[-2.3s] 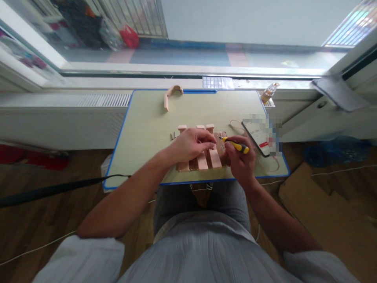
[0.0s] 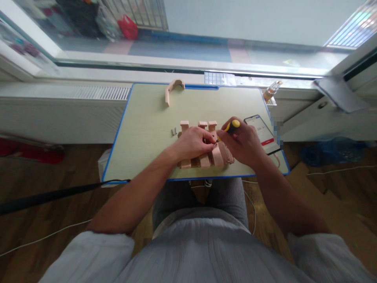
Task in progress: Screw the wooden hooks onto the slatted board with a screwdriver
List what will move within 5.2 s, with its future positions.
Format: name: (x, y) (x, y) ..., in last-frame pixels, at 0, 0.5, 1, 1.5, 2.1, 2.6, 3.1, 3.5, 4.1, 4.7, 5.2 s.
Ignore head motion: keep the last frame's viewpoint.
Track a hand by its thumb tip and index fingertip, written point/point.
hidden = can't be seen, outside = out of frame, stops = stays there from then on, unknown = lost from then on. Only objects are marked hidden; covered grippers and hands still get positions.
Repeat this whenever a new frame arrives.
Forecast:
yellow and black screwdriver: (229, 129) (227, 129) (222, 129) (221, 129) (214, 112) (221, 112) (218, 115) (217, 116) (214, 117) (217, 116) (219, 115)
left hand: (215, 146)/(216, 149) (214, 146)/(215, 149) (214, 146)/(212, 150) (213, 145)/(211, 149) (210, 133)/(208, 135) (215, 133)/(215, 134) (212, 134)/(211, 136) (213, 134)/(208, 135) (217, 130)/(215, 135) (218, 130)/(216, 131) (218, 131)/(214, 128)
right hand: (220, 132)/(225, 135) (217, 132)/(223, 136) (212, 134)/(221, 138) (210, 133)/(222, 136) (204, 117)/(217, 120) (210, 114)/(220, 121) (206, 117)/(217, 123) (204, 118)/(218, 124) (215, 120)/(212, 110) (213, 121)/(215, 102) (211, 121)/(222, 108)

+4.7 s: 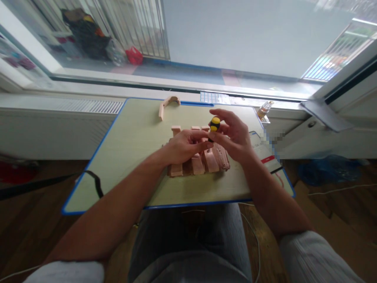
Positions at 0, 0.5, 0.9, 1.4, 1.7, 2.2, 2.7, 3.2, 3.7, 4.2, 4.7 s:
left hand: (214, 145)/(212, 147) (215, 147)/(210, 144) (219, 148)/(218, 141) (218, 149)/(217, 141) (217, 148)/(213, 139) (217, 146)/(218, 144) (217, 146)/(219, 143) (217, 149)/(216, 140) (217, 145)/(217, 145) (216, 147)/(217, 141) (217, 148)/(216, 140)
right hand: (208, 136)/(211, 115) (206, 136)/(219, 122) (206, 137)/(218, 118) (210, 132)/(221, 124) (204, 138)/(218, 128) (211, 134)/(217, 126) (213, 134)/(215, 121) (209, 133)/(223, 130) (218, 130)/(214, 122) (211, 133)/(219, 122) (209, 133)/(221, 128)

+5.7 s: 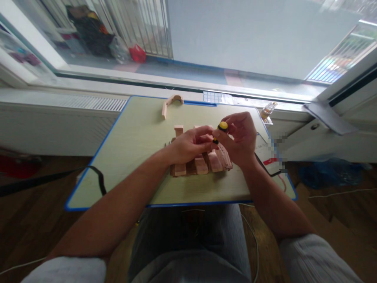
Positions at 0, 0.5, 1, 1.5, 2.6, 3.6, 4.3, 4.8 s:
right hand: (214, 132)/(227, 126) (218, 131)/(226, 125) (222, 130)/(218, 120) (212, 133)/(227, 129) (217, 132)/(216, 123) (222, 130)/(218, 124) (222, 130)/(217, 124) (211, 132)/(226, 131)

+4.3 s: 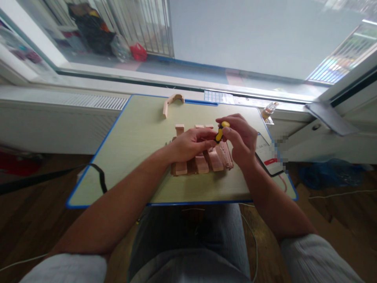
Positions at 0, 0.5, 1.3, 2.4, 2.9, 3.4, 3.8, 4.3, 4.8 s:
right hand: (224, 129)/(218, 123) (212, 132)/(228, 131) (212, 132)/(226, 132) (223, 130)/(216, 123) (212, 133)/(226, 132) (221, 129)/(216, 126) (211, 133)/(226, 132) (217, 130)/(217, 128) (214, 132)/(218, 126)

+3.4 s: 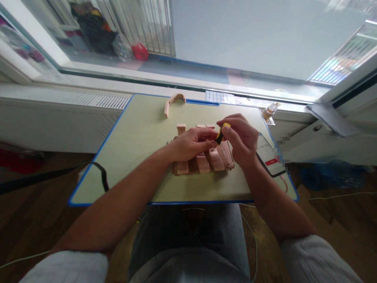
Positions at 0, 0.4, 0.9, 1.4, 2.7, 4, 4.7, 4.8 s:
right hand: (224, 129)/(218, 126) (213, 132)/(228, 132) (219, 130)/(219, 127) (216, 132)/(220, 126) (214, 132)/(228, 132) (223, 128)/(220, 128) stops

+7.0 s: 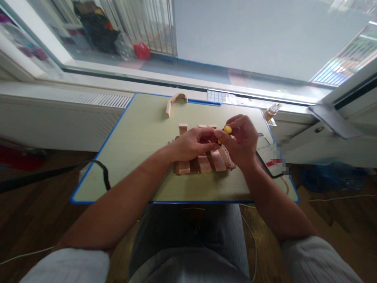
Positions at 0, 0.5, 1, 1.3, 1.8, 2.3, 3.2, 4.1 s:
left hand: (222, 147)/(223, 142) (223, 149)/(222, 144) (221, 147)/(223, 142) (222, 149)/(223, 142) (222, 149)/(222, 144) (223, 148)/(226, 145) (224, 148)/(220, 146) (222, 148)/(222, 150)
right hand: (214, 134)/(229, 133) (221, 130)/(223, 129) (222, 132)/(222, 123) (217, 133)/(227, 130) (214, 135)/(227, 132) (217, 132)/(226, 128) (215, 139)/(226, 129) (217, 140)/(217, 129)

